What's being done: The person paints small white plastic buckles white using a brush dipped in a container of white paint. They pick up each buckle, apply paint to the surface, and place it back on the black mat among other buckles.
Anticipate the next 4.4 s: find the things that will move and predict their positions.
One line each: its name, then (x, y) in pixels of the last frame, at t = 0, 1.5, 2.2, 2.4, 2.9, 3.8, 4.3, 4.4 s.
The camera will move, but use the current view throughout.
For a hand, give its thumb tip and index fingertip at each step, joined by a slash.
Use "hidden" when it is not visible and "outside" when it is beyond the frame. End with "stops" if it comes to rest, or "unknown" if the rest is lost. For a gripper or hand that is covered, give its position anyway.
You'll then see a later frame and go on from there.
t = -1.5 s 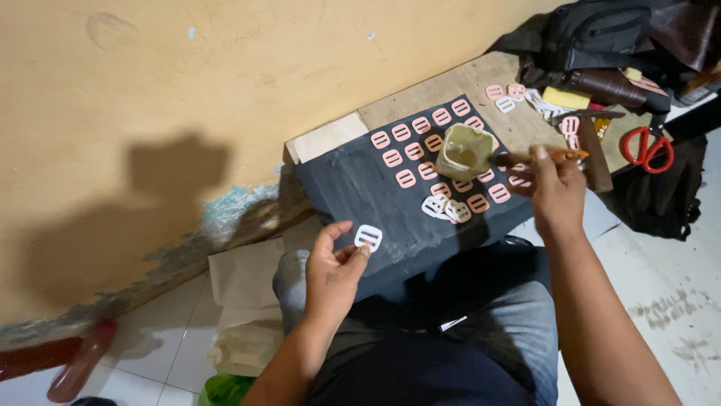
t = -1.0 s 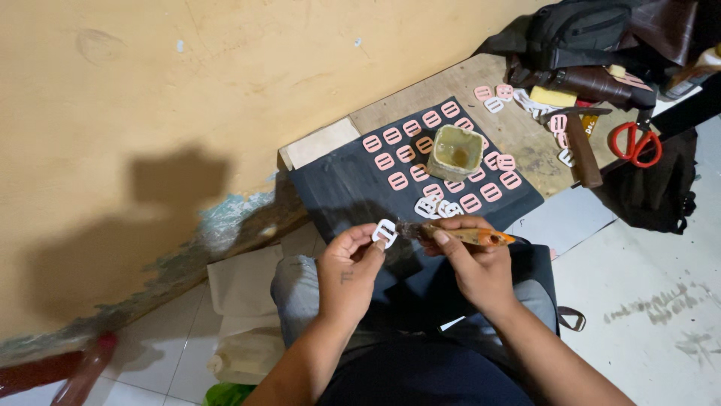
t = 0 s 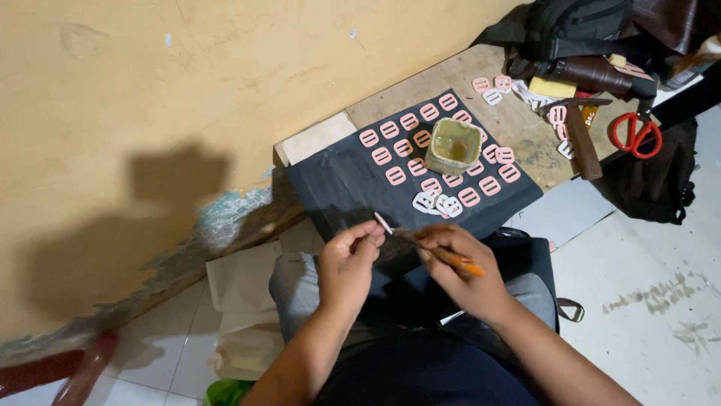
orange-handled brush: (439, 253) (435, 245) (468, 222) (455, 208) (438, 228) (457, 239) (446, 259) (453, 253)
white plastic buckle: (383, 223) (401, 217) (385, 214) stops
white plastic buckle: hidden hidden hidden hidden (421, 230) (404, 228) stops
left hand: (372, 238)/(376, 226) (392, 223)/(395, 215) (380, 222)/(379, 215) (377, 224)/(374, 219) (415, 235)/(418, 227) (397, 233)/(396, 225) stops
right hand: (426, 255)/(427, 245) (426, 249)/(427, 239) (462, 231)/(461, 220) (446, 220)/(460, 203) (424, 246)/(437, 221) (438, 246)/(435, 232) (432, 265)/(425, 250) (433, 260)/(428, 245)

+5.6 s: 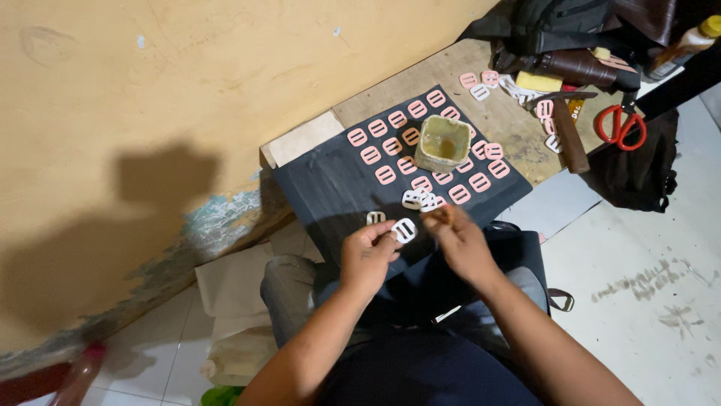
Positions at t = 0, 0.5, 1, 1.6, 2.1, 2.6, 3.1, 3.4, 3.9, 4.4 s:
orange-handled brush: (444, 223) (443, 231) (429, 252) (437, 257) (447, 220) (430, 204) (461, 144) (454, 136) (468, 143) (446, 210)
white plastic buckle: (404, 230) (393, 230) (390, 226) (386, 225) (352, 215) stops
white plastic buckle: hidden hidden hidden hidden hidden hidden (376, 228) (372, 242) (364, 228) (380, 220)
left hand: (395, 233)/(396, 223) (392, 234)/(389, 230) (383, 230)/(384, 227) (375, 226)/(378, 226) (347, 215)/(345, 215) (343, 223)/(335, 213) (369, 231)/(374, 220) (365, 245)/(368, 235) (358, 236)/(359, 228) (375, 229)/(376, 218)
right hand: (430, 223)/(427, 217) (426, 231)/(424, 227) (423, 262)/(415, 249) (427, 265)/(422, 252) (444, 228)/(441, 212) (415, 206)/(415, 190) (451, 137)/(461, 133) (442, 140)/(451, 134) (459, 144)/(459, 140) (434, 213)/(433, 204)

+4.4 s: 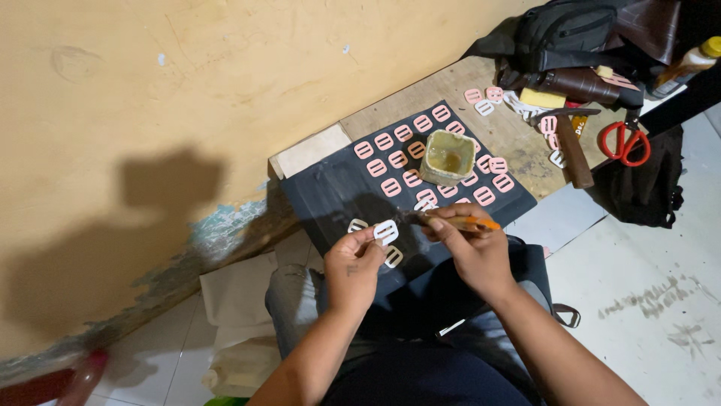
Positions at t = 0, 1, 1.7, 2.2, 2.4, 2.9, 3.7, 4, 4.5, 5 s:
orange-handled brush: (451, 222) (441, 248) (435, 209) (426, 229) (445, 224) (444, 233) (431, 254) (442, 243) (432, 254) (462, 230)
white plastic buckle: (385, 231) (379, 233) (363, 253) stops
white plastic buckle: hidden hidden (425, 208) (399, 235) (387, 236) (384, 241) (379, 239) (385, 245) (380, 241) (350, 234)
left hand: (380, 240)/(381, 230) (370, 238)/(373, 231) (350, 258)/(347, 244) (392, 247)/(395, 234) (380, 245)/(381, 238) (383, 247)/(383, 243) (374, 243)/(377, 241) (381, 249)/(382, 247) (372, 248)/(375, 244) (345, 237)/(345, 233)
right hand: (439, 226)/(438, 216) (424, 255)/(422, 245) (429, 220)/(433, 201) (406, 243)/(414, 243) (439, 220)/(434, 213) (433, 235)/(428, 228) (424, 260)/(419, 249) (435, 246)/(431, 237) (423, 259)/(420, 254) (449, 232)/(445, 229)

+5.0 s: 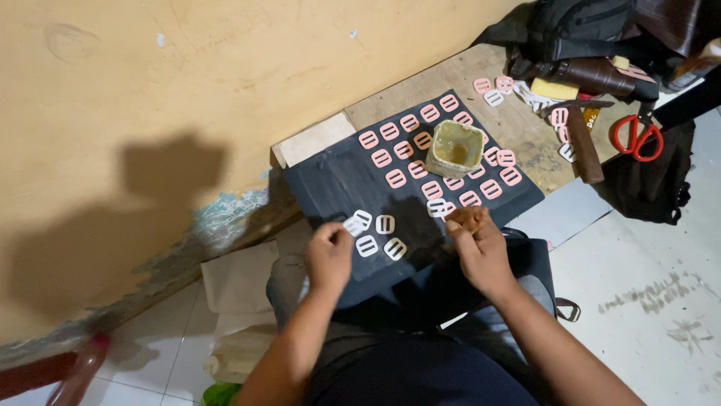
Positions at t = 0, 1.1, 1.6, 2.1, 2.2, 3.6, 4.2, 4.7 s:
orange-handled brush: (467, 224) (450, 224) (447, 237) (428, 261) (428, 262) (459, 231) (508, 175) (461, 144)
white plastic buckle: (437, 208) (400, 232) (393, 232) (388, 226) (390, 229) (389, 240) (387, 244) (380, 248)
left hand: (348, 229)/(347, 225) (397, 237)/(399, 228) (392, 235)/(391, 226) (383, 237)/(388, 225) (382, 238)/(386, 228) (382, 241)/(385, 234) (378, 247)/(382, 240) (375, 255)/(375, 242)
right hand: (454, 226)/(450, 223) (430, 224)/(427, 218) (432, 235)/(429, 230) (416, 269)/(408, 253) (420, 272)/(412, 258) (448, 233)/(448, 223) (499, 178)/(505, 172) (455, 147)/(462, 136)

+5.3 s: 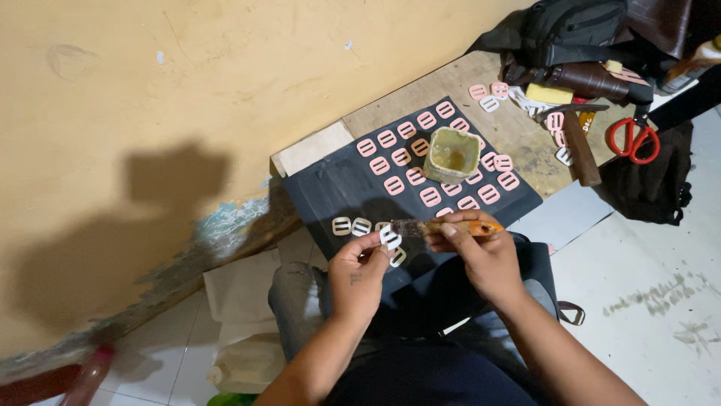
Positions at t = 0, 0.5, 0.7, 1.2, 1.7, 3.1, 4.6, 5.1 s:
orange-handled brush: (447, 228) (453, 236) (437, 250) (443, 243) (441, 254) (508, 204) (471, 212) (489, 263)
white plastic buckle: (390, 237) (385, 236) (385, 235) (387, 241) (384, 238) (374, 273) stops
pink and white plastic buckle: (504, 164) (504, 164) (504, 164) (504, 164) (504, 164) (504, 164) (394, 255) (406, 248)
left hand: (386, 247)/(384, 234) (383, 247)/(382, 236) (385, 246)/(383, 234) (375, 244)/(379, 240) (374, 245)/(377, 240) (347, 261)/(336, 253) (389, 262)/(399, 264) (398, 254)/(406, 242)
right hand: (453, 228)/(448, 221) (450, 237)/(447, 227) (433, 255)/(433, 244) (436, 252)/(435, 241) (437, 257)/(437, 247) (532, 183)/(510, 195) (468, 217)/(477, 207) (500, 241)/(482, 240)

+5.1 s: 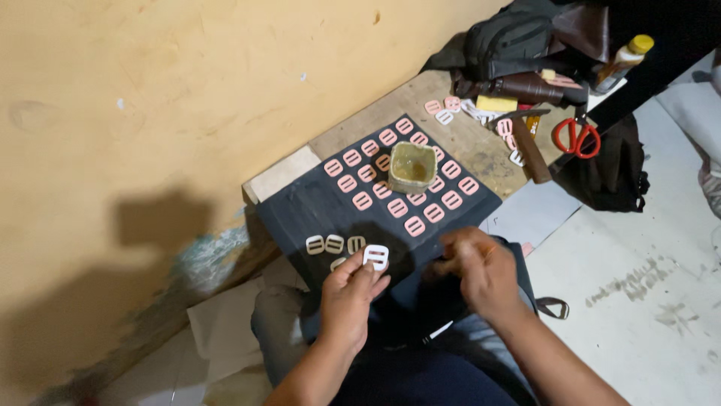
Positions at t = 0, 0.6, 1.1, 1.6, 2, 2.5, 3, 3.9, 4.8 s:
orange-handled brush: (453, 263) (417, 268) (427, 271) (425, 290) (479, 247) (539, 183) (528, 160) (509, 160) (492, 142)
pink and white plastic buckle: (376, 257) (371, 258) (370, 257) (364, 250) (383, 247) stops
white plastic buckle: (517, 158) (517, 158) (517, 158) (517, 158) (517, 158) (517, 158) (517, 158) (492, 153) (486, 148)
left hand: (370, 264)/(378, 252) (373, 269)/(382, 250) (363, 263)/(369, 248) (355, 254)/(359, 239) (379, 247)/(378, 240) (364, 263)/(370, 248) (310, 287)/(311, 280) (338, 294)/(339, 285) (339, 297)/(342, 288)
right hand: (460, 241)/(445, 242) (408, 282)/(407, 269) (425, 283)/(423, 276) (424, 303)/(420, 296) (471, 241)/(468, 238) (521, 180)/(542, 167) (524, 158)/(529, 143) (488, 173)/(507, 151) (470, 161)/(487, 130)

